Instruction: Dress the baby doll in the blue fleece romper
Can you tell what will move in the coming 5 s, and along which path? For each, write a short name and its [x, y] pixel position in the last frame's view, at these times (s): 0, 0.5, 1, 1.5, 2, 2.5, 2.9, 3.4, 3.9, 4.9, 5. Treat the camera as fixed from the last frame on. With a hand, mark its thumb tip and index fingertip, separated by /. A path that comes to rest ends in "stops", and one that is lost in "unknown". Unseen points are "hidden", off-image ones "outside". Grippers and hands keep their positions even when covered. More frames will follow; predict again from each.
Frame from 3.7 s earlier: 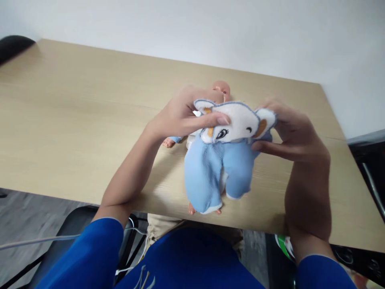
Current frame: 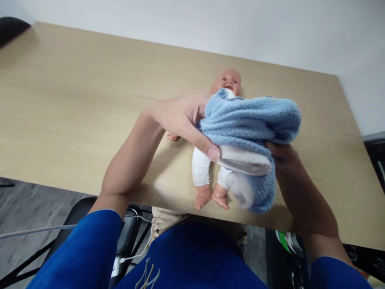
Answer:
blue fleece romper: [250, 140] [245, 175] [219, 189] [220, 164] [213, 177] [211, 173] [211, 166] [226, 163] [232, 172] [239, 174] [239, 174]
left hand: [231, 105]/[217, 120] [241, 208]/[226, 182] [205, 193]/[201, 174] [208, 164]/[204, 160] [199, 178]/[196, 176] [199, 178]/[201, 169] [195, 165]/[195, 164] [203, 170]/[201, 153] [244, 166]/[231, 154] [244, 175]/[240, 163] [244, 179]/[238, 166]
right hand: [256, 144]/[233, 132] [233, 202]/[228, 166] [219, 193]/[223, 187] [220, 166]/[222, 157] [211, 179]/[214, 176] [215, 177]/[215, 168] [215, 172]/[214, 169] [236, 165]/[234, 148] [246, 164]/[248, 154] [261, 175]/[263, 161] [263, 170]/[265, 155]

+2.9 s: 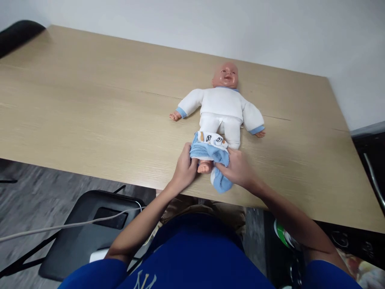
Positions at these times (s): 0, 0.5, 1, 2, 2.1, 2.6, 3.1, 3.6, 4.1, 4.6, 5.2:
blue fleece romper: [212, 154] [225, 150] [230, 157] [237, 157] [237, 157] [235, 159] [236, 159] [236, 154] [237, 152] [241, 163] [239, 170]
left hand: [197, 153]/[197, 152] [205, 155]/[203, 142] [241, 149]/[230, 141] [241, 156]/[237, 148] [241, 159]/[236, 151] [236, 162]/[236, 152] [234, 160]/[236, 155] [228, 160]/[230, 158] [229, 162]/[229, 158] [239, 165]/[241, 158] [230, 165]/[235, 156]
right hand: [215, 160]/[214, 157] [234, 151]/[233, 138] [243, 149]/[245, 143] [256, 157]/[258, 147] [257, 152]/[260, 142] [245, 164]/[250, 163] [249, 180]/[244, 170] [259, 179]/[244, 173] [258, 182]/[241, 168] [241, 168]/[243, 162] [236, 180]/[236, 174]

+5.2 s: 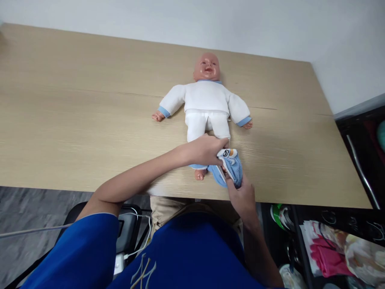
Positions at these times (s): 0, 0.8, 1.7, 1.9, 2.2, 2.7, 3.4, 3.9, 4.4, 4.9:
blue fleece romper: [229, 166] [229, 156] [214, 148] [211, 142] [211, 145] [208, 146] [208, 135] stops
baby doll: [207, 108] [207, 108] [207, 108] [207, 108] [206, 111] [207, 120] stops
left hand: [220, 162]/[224, 151] [225, 166]/[226, 144] [199, 149]/[199, 144] [196, 133]/[192, 134] [194, 137]/[187, 139] [190, 128]/[185, 128] [198, 108]/[193, 116] [189, 108]/[188, 115] [187, 132]/[187, 124] [185, 115]/[184, 118]
right hand: [227, 176]/[228, 170] [229, 165]/[238, 152] [234, 139]/[233, 139] [230, 130]/[229, 130] [228, 132]/[226, 129] [229, 134]/[232, 139] [228, 113]/[228, 119] [230, 115]/[226, 117] [226, 133]/[229, 123] [233, 120]/[231, 123]

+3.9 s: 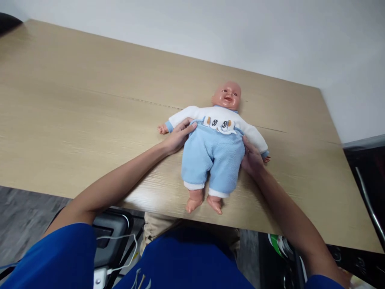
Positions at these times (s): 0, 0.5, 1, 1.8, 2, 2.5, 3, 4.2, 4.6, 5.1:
left hand: [200, 125]/[197, 129] [194, 148]/[195, 138] [195, 132]/[193, 132] [196, 126]/[194, 130] [196, 124]/[194, 125] [196, 127]/[192, 132] [195, 125]/[190, 131] [188, 127]/[188, 126] [187, 129]/[188, 128] [178, 115]/[179, 118]
right hand: [240, 135]/[234, 135] [234, 153]/[237, 142] [243, 141]/[239, 143] [242, 136]/[236, 137] [242, 135]/[237, 134] [241, 137]/[242, 141] [239, 137]/[243, 141] [183, 119]/[174, 117] [190, 108]/[181, 102] [188, 121]/[195, 119]

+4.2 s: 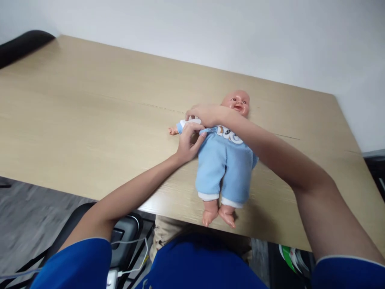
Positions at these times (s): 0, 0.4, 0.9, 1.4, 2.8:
left hand: [205, 134]/[204, 132] [204, 136]/[204, 134] [196, 121]/[194, 124] [205, 115]/[199, 119] [247, 128]/[249, 125]
right hand: [197, 125]/[188, 123] [205, 115]/[197, 109] [205, 127]/[210, 125] [214, 119]/[223, 121] [265, 156]/[272, 144]

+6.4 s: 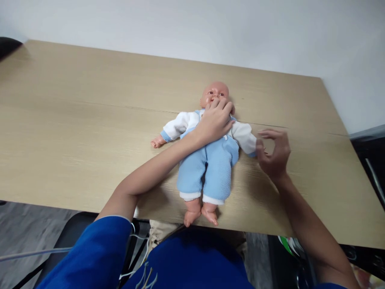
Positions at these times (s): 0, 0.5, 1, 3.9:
blue fleece romper: [208, 159] [207, 158] [209, 157] [164, 138]
baby doll: [210, 141] [210, 141] [210, 142] [170, 121]
left hand: [231, 120]/[233, 115] [243, 140]/[232, 139] [243, 132]/[242, 126] unknown
right hand: [253, 140]/[257, 135] [239, 141]/[239, 147] [250, 147]/[253, 132] [190, 124]/[197, 128]

